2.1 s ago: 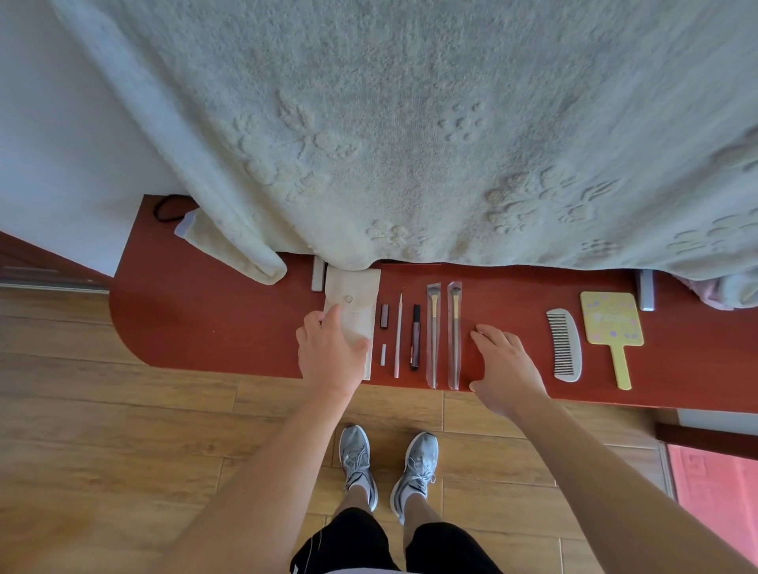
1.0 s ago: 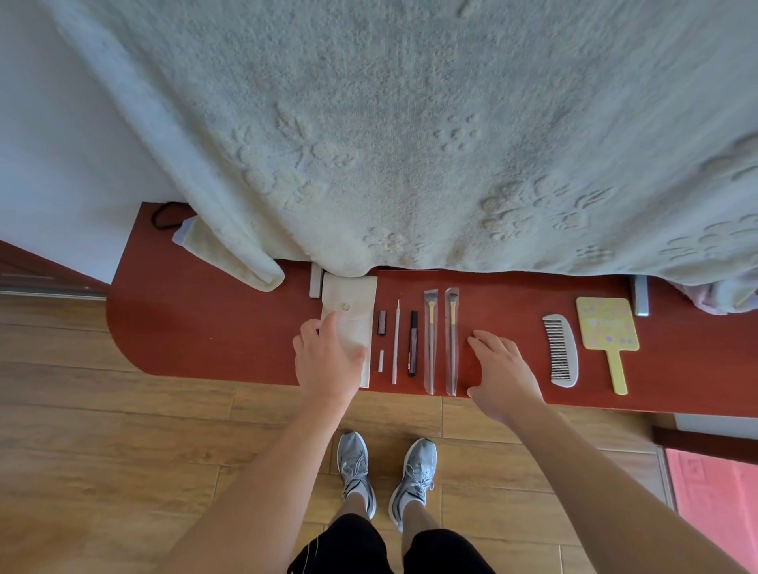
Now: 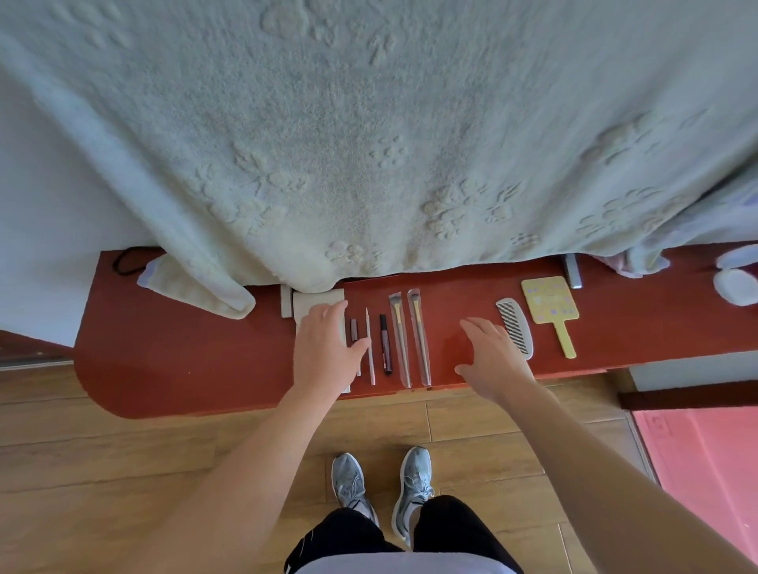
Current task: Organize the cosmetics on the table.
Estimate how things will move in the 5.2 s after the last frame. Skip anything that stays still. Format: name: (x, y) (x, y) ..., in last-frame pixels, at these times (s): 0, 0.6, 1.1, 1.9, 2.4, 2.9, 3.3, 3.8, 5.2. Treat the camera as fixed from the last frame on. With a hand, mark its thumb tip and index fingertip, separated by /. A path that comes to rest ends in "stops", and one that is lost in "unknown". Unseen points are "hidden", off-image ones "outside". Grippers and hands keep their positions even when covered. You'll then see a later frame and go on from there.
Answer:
cream comb: (516, 328) (516, 328) (516, 328) (503, 320) (467, 321) (451, 321) (446, 320) (445, 319) hidden
yellow hand mirror: (552, 307) (552, 307) (552, 307) (547, 305) (514, 306) (489, 310) (481, 313) stops
left hand: (366, 335)/(343, 300) (489, 335)/(473, 294) (538, 331)/(516, 301) (520, 333)/(502, 303) (483, 337)/(466, 308) (468, 339)/(453, 310) (462, 338)/(447, 308) (462, 338)/(447, 308) (482, 336)/(466, 298)
right hand: (458, 362)/(464, 314) (546, 331)/(555, 303) (558, 329)/(565, 313) (557, 334)/(554, 313) (524, 335)/(523, 313) (500, 339)/(499, 317) (490, 341)/(489, 321) (487, 340)/(488, 321) (496, 332)/(504, 311)

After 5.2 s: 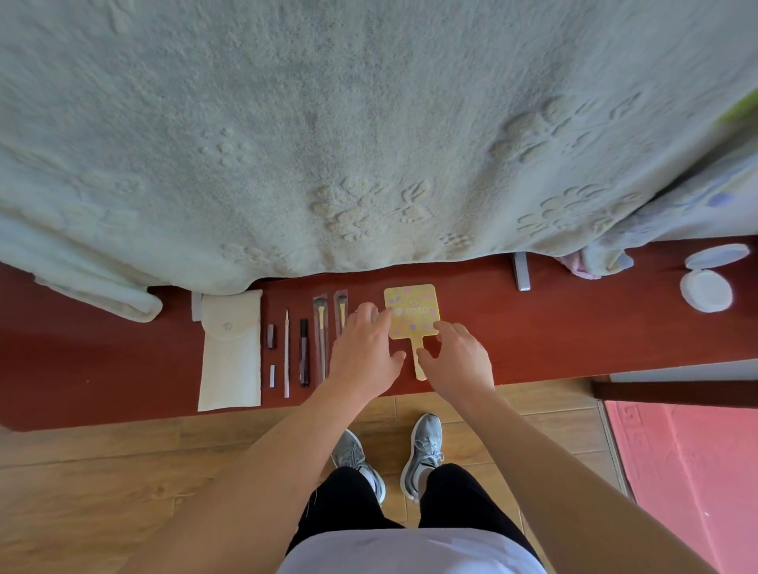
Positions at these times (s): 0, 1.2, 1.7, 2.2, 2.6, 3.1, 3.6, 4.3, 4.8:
white round powder compact: (708, 282) (708, 282) (708, 282) (707, 282) (707, 282) (698, 285) (629, 297) (525, 307) (495, 310)
left hand: (406, 347)/(392, 304) (669, 361)/(659, 307) (667, 352)/(663, 303) (666, 351)/(662, 302) (663, 352)/(660, 303) (647, 355)/(640, 309) (580, 367)/(565, 319) (495, 378)/(487, 337) (471, 380)/(475, 342)
right hand: (422, 343)/(436, 318) (713, 314)/(750, 286) (697, 309)/(734, 275) (691, 305)/(725, 272) (691, 306)/(722, 275) (683, 310)/(714, 276) (616, 327)/(641, 286) (518, 339)/(538, 295) (484, 339)/(507, 300)

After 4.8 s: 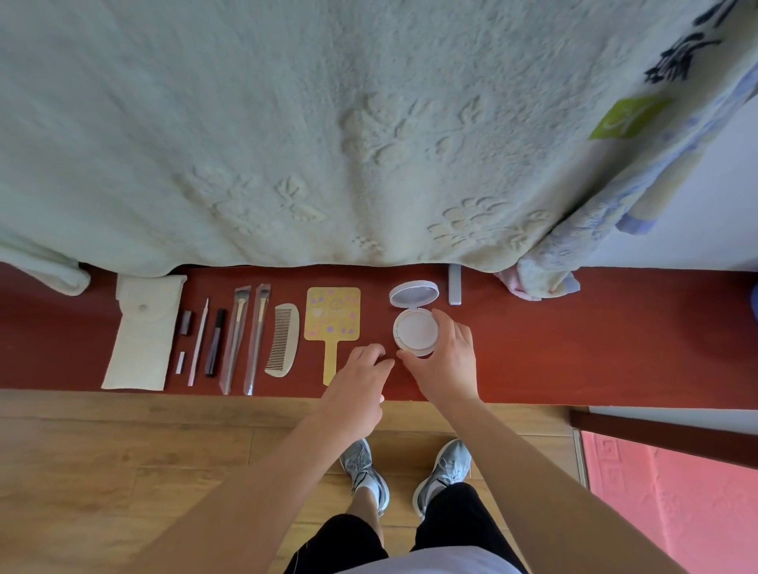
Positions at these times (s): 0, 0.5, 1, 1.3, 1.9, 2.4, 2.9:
right hand: (399, 351)/(431, 313) (392, 352)/(427, 313) (390, 352)/(427, 310) (403, 360)/(427, 309) (402, 356)/(423, 306) (400, 353)/(420, 303) (399, 351)/(419, 300)

